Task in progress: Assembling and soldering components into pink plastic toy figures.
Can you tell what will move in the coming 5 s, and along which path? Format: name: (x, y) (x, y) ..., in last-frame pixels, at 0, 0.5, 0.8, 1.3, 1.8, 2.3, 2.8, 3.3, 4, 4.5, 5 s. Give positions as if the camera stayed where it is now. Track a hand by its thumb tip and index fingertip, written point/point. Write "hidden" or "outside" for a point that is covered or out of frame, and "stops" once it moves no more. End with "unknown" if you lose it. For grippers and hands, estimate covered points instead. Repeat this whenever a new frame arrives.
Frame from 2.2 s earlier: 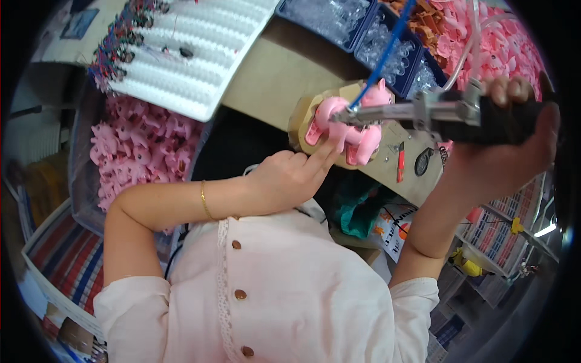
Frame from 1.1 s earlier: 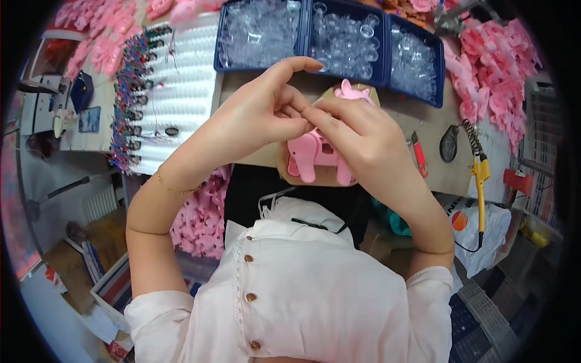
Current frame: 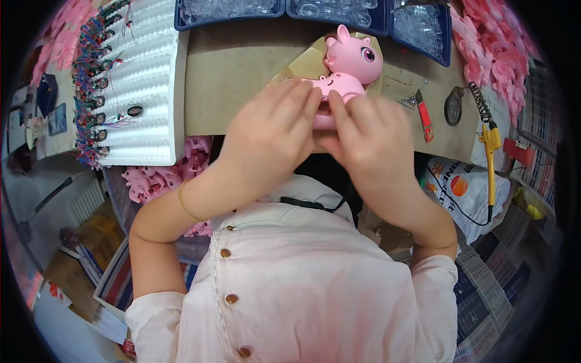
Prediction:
pink unicorn toy: (334, 86) (337, 87) (338, 90) (344, 96) (284, 85) (250, 82) (270, 95) (309, 152) (249, 148) (154, 180) hidden
small clear plastic cover: hidden hidden hidden hidden (430, 44) (270, 127) (280, 162) hidden hidden hidden hidden
left hand: (303, 127)/(314, 96) (294, 134)/(304, 97) (291, 135)/(303, 101) (306, 124)/(314, 65) (239, 140)/(270, 78) (268, 150)/(261, 79) (297, 189)/(271, 100) (284, 178)/(258, 105) (206, 152)/(263, 131) (151, 177)/(163, 173) (181, 149)/(171, 138)
right hand: (331, 135)/(333, 106) (326, 130)/(326, 101) (323, 143)/(318, 120) (404, 24)/(402, 13) (435, 34)/(432, 35) (277, 138)/(285, 110) (274, 175)/(271, 90) (473, 119)/(361, 87) (293, 186)/(300, 63) (340, 108)/(326, 93) (423, 89)/(422, 83)

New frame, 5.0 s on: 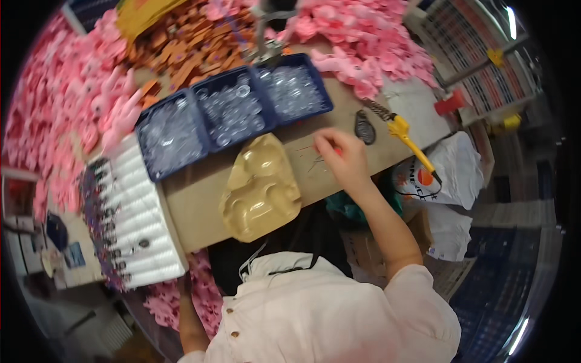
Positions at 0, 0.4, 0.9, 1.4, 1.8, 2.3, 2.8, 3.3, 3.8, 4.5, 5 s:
pink toy half shell: hidden hidden (349, 25) (290, 190) (259, 202) (254, 184) stops
orange gearbox: hidden hidden hidden (153, 70) (180, 195) (228, 204) (251, 192) (247, 210) (243, 193) (247, 187) (248, 196)
left hand: (185, 271)/(174, 264) (197, 295)/(196, 287) (195, 63)/(178, 63) (145, 58)/(141, 54) (159, 207)/(169, 194) (216, 194)/(219, 193) (250, 202)/(243, 186) (254, 227)/(244, 199) (230, 199)/(246, 187) (240, 189)/(258, 177) (256, 205)/(244, 185)
right hand: (316, 140)/(315, 136) (340, 67)/(340, 52) (338, 26)/(346, 22) (338, 182)/(323, 171) (267, 178)/(248, 162) (263, 208)/(254, 195) (273, 196)/(272, 179) (272, 206)/(259, 181) (253, 207)/(246, 158) (261, 196)/(250, 147) (267, 206)/(257, 147)

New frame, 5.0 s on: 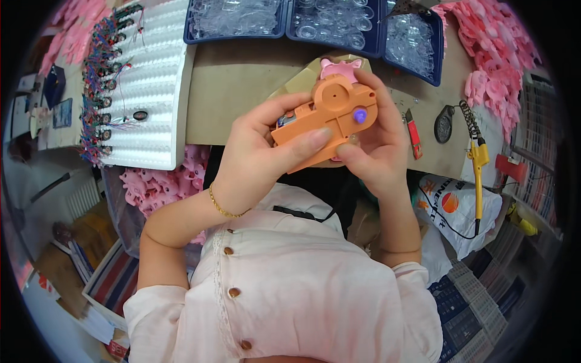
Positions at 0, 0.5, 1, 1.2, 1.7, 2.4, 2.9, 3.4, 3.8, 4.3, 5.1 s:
wire harness with speaker and LEDs: (124, 119) (124, 119) (125, 119) (108, 119) (256, 89) (263, 120) (257, 146) (261, 138) (195, 131) (269, 108) (254, 108)
yellow soldering gun: (478, 156) (478, 156) (478, 156) (478, 156) (478, 156) (478, 156) (478, 156) (478, 156) (478, 156) (478, 156) (440, 201)
left hand: (325, 137)/(314, 100) (315, 156)/(318, 116) (109, 127)/(105, 122) (102, 123)/(102, 114) (235, 99)/(224, 65) (257, 134)/(255, 117) (237, 140)/(245, 130) (247, 120)/(255, 112) (176, 150)/(184, 156) (278, 119)/(282, 105) (290, 140)/(289, 135)
right hand: (339, 147)/(361, 68) (352, 118)/(357, 84) (365, 115)/(358, 106) (341, 142)/(334, 136) (307, 116)/(302, 99) (313, 183)/(306, 157) (280, 134)/(271, 134) (295, 113)/(289, 104) (201, 122)/(202, 113) (455, 172)/(460, 166) (444, 230)/(464, 207)

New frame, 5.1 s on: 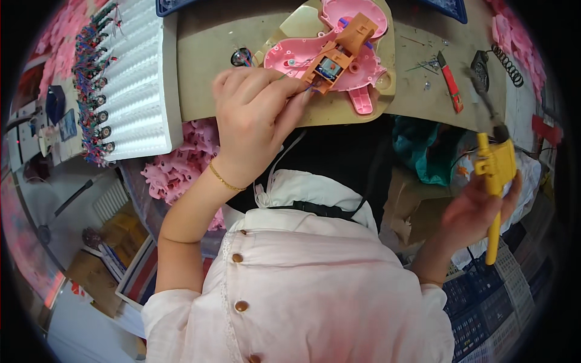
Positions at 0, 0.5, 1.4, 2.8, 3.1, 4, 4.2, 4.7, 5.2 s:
wire harness with speaker and LEDs: (250, 64) (244, 62) (243, 56) (301, 53) (299, 55) (301, 56) (294, 80) (265, 63) (253, 51)
yellow soldering gun: (495, 163) (442, 168) (395, 166) (436, 164) (419, 158) (426, 157) (454, 149) (484, 147) (443, 162)
left hand: (301, 95)/(299, 88) (306, 94)/(303, 88) (311, 91)/(302, 87) (311, 82)/(307, 77) (305, 84)/(303, 78) (307, 84)/(304, 76) (302, 83)/(312, 65) (306, 90)/(315, 76) (316, 91)/(314, 83)
right hand: (499, 202)/(515, 173) (442, 222)/(478, 173) (387, 211)/(425, 186) (430, 218)/(472, 174) (412, 216)/(455, 173) (409, 218)/(456, 180) (442, 213)/(488, 171) (488, 189)/(504, 158) (432, 222)/(470, 172)

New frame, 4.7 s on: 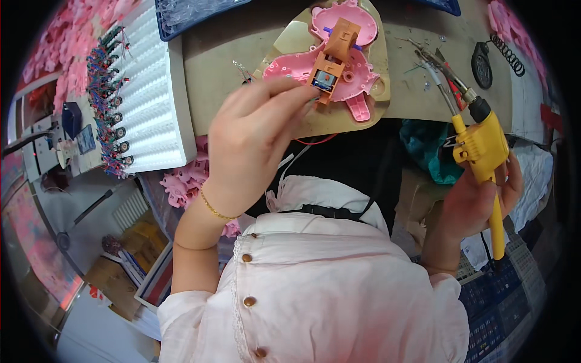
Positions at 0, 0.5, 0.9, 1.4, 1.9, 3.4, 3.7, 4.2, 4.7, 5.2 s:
wire harness with speaker and LEDs: (259, 83) (249, 73) (248, 72) (246, 72) (272, 95) (295, 108) (295, 110) (297, 110) (295, 110) hidden
yellow soldering gun: (481, 145) (435, 164) (410, 172) (406, 173) (452, 156) (439, 148) (422, 153) (415, 157) (410, 155) (411, 155)
left hand: (301, 103)/(308, 90) (313, 103)/(310, 96) (316, 105)/(311, 97) (317, 102)/(311, 97) (315, 137)/(330, 121) (323, 95)/(316, 92) stops
right hand: (492, 188)/(509, 153) (433, 224)/(471, 171) (400, 224)/(440, 189) (397, 224)/(430, 194) (449, 207)/(479, 162) (433, 212)/(476, 162) (414, 215)/(455, 171) (403, 212)/(438, 175) (402, 211)/(440, 173) (400, 206)/(441, 175)

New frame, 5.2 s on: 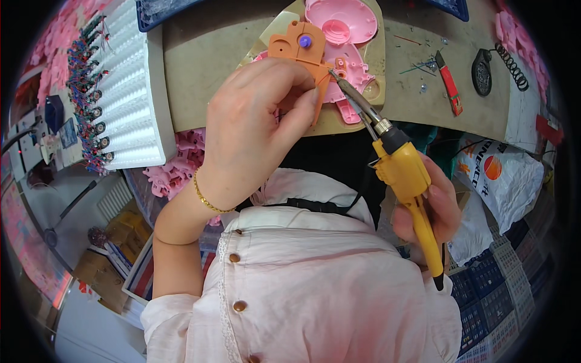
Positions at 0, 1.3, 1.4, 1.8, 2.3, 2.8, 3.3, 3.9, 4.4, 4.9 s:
orange gearbox: (301, 56) (301, 56) (301, 56) (301, 56) (298, 29) (339, 88) (333, 95) (333, 95) (333, 95) (295, 135)
wire harness with speaker and LEDs: hidden (267, 111) (267, 111) (243, 113) (195, 94) (263, 75) (258, 52) (261, 75) (264, 61) (258, 40)
yellow soldering gun: (401, 170) (554, 166) (544, 125) (527, 113) stops
right hand: (385, 214)/(431, 191) (543, 174)/(551, 161) (537, 139)/(544, 130) (433, 114)/(431, 103) (342, 6)/outside (357, 79)/(347, 43) (294, 92)/(271, 76) (266, 72)/(250, 50) (355, 53)/(351, 27) (338, 158)/(334, 140)

